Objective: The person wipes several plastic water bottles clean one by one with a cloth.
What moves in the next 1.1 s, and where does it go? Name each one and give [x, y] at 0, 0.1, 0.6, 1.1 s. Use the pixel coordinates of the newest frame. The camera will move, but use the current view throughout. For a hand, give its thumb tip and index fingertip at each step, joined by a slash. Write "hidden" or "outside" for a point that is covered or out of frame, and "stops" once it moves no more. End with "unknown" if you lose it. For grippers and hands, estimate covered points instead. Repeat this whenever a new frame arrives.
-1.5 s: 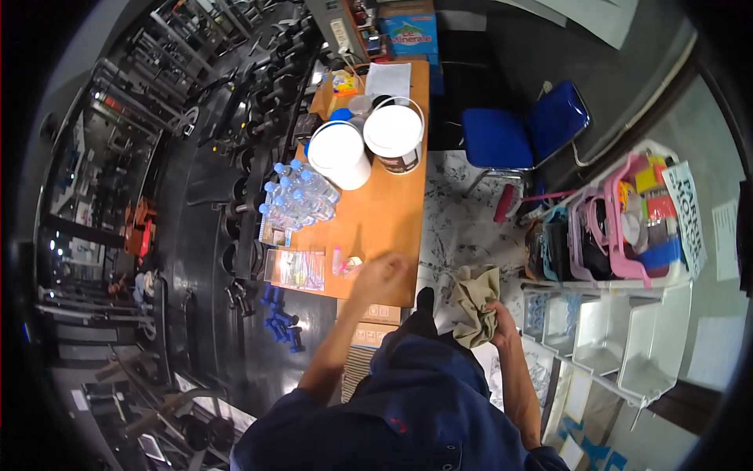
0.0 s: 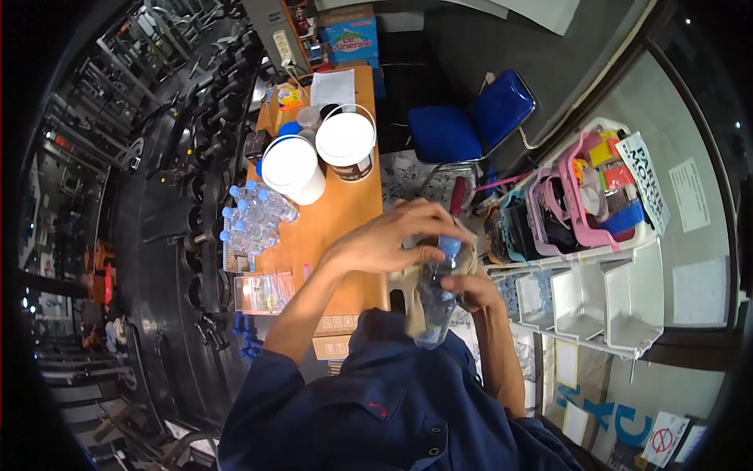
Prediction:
beige cloth: [421, 268] [446, 248] [487, 230] [495, 233]
clear water bottle with blue cap: [437, 294] [446, 281] [481, 281] [486, 278]
left hand: [443, 261]/[459, 236] [448, 249]/[447, 203] [452, 341]/[471, 316] [455, 306]/[472, 315]
right hand: [444, 282]/[437, 239] [455, 263]/[463, 229] [512, 264]/[518, 219] [539, 249]/[524, 233]

